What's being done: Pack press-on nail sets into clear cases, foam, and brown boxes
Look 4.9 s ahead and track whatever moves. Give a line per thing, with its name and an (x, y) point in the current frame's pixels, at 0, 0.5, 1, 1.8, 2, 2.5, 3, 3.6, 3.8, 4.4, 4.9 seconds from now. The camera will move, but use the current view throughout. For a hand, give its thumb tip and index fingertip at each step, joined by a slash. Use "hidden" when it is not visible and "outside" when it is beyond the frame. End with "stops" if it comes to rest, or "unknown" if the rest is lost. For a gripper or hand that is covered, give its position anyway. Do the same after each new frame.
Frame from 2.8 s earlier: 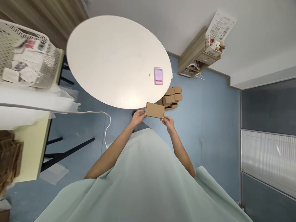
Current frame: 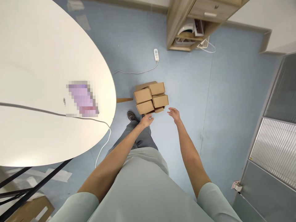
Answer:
right hand: (169, 108)/(170, 108) (162, 119)/(164, 117) (134, 142)/(140, 135) outside outside outside outside outside outside unknown

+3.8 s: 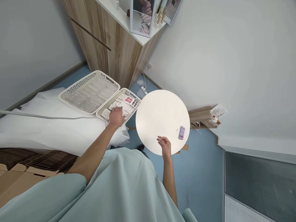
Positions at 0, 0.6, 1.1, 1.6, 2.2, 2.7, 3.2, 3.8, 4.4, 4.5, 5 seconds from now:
card of purple press-on nails: hidden (166, 124) (176, 134) (178, 132) (176, 129) (177, 130) (176, 132) (177, 132) stops
left hand: (127, 115)/(123, 108) (164, 120)/(164, 116) (176, 126)/(177, 127) (177, 126)/(176, 123) (174, 125)/(170, 120) (175, 125)/(174, 122) (177, 129)/(175, 125) (177, 130)/(172, 124) (177, 131)/(172, 126) (178, 132)/(173, 126) (179, 133)/(175, 131)
right hand: (160, 138)/(160, 139) (170, 133)/(167, 132) (180, 138)/(175, 138) (174, 137)/(174, 137) (179, 132)/(176, 134) (179, 134)/(176, 136) (177, 135)/(175, 136) (177, 136)/(175, 138) (180, 136)/(178, 138) (180, 136)/(177, 137) (174, 137)/(174, 135)

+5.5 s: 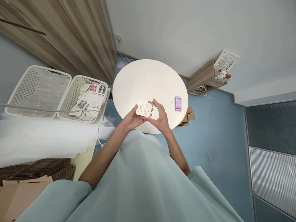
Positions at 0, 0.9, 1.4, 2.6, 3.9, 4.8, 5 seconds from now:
card of purple press-on nails: (144, 109) (146, 109) (144, 111) (132, 115) stops
left hand: (138, 102)/(149, 104) (142, 108)/(143, 103) (141, 111)/(138, 104) (93, 113)/(92, 109) (63, 99)/(54, 99) (57, 102)/(43, 98) (52, 101)/(35, 98)
right hand: (143, 116)/(151, 97) (146, 113)/(152, 94) (144, 115)/(146, 96) (123, 113)/(122, 114) (97, 109)/(96, 111) (107, 112)/(105, 114) (105, 111)/(103, 113)

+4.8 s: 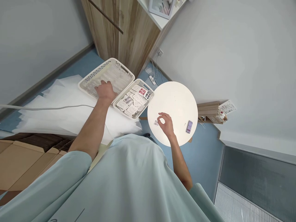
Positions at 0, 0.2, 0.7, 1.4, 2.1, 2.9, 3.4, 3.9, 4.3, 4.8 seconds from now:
clear hinged plastic case: hidden hidden (153, 100) (187, 127) (181, 128) (181, 134) (182, 136) (183, 131) stops
left hand: (118, 92)/(109, 85) (118, 92)/(107, 85) (154, 108)/(151, 95) (187, 132)/(189, 122) (185, 132)/(178, 121) (185, 139)/(180, 128) (185, 141)/(181, 131) (184, 133)/(180, 126) (181, 134)/(177, 123) (181, 131)/(177, 126)
right hand: (159, 119)/(157, 120) (159, 118)/(157, 119) (168, 119)/(167, 120) (190, 128)/(188, 126) (184, 133)/(183, 131) (181, 141)/(181, 133) (183, 142)/(181, 134) (190, 134)/(182, 132) (188, 129)/(182, 129) (188, 128)/(182, 129)

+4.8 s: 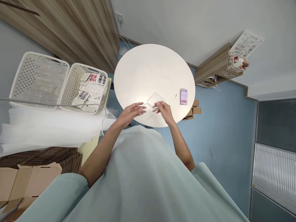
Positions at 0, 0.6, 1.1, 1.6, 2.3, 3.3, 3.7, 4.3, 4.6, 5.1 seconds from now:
card of purple press-on nails: hidden hidden (136, 106) (136, 107) (158, 102) (151, 115) (149, 114) (146, 115) (145, 112) (146, 111)
clear hinged plastic case: (152, 106) (134, 109) (112, 116) (110, 114) (144, 107) (152, 108) (149, 107) (147, 108) (145, 110) (146, 110)
left hand: (144, 109)/(144, 104) (131, 112)/(129, 105) (108, 119)/(107, 113) (105, 117)/(105, 111) (140, 110)/(140, 102) (149, 111)/(148, 102) (146, 110)/(146, 101) (142, 110)/(143, 102) (139, 105)/(141, 101) (141, 107)/(142, 99)
right hand: (157, 101)/(155, 105) (144, 97)/(143, 102) (137, 110)/(138, 104) (139, 110)/(140, 106) (160, 102)/(164, 99) (153, 113)/(153, 109) (155, 104)/(156, 101) (155, 94)/(154, 98) (152, 105)/(152, 105) (151, 118)/(155, 114)

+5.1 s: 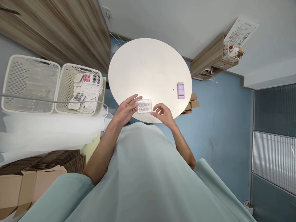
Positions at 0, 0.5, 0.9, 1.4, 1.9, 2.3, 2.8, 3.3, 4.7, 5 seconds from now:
card of purple press-on nails: (144, 107) (144, 107) (146, 105) (142, 105) (135, 106) (134, 109) (135, 109) hidden hidden hidden
clear hinged plastic case: (144, 106) (144, 106) (146, 105) (142, 104) (135, 106) (134, 109) (135, 109) hidden hidden hidden
white foam sheet: hidden hidden hidden hidden hidden hidden hidden (47, 130) (56, 130) (87, 119)
left hand: (139, 103)/(139, 95) (139, 104)/(139, 95) (142, 110)/(139, 104) (139, 110)/(136, 105) (133, 110)/(129, 107) (131, 113)/(130, 111) (132, 114)/(130, 112) (111, 122)/(111, 119) (83, 130)/(80, 128) (99, 122)/(96, 119)
right hand: (150, 113)/(154, 109) (149, 111)/(150, 114) (151, 108)/(151, 111) (146, 109)/(147, 112) (139, 109)/(139, 112) (138, 111)/(138, 114) (139, 113)/(139, 114) (126, 115)/(125, 115) (75, 121)/(82, 119) (91, 113)/(99, 113)

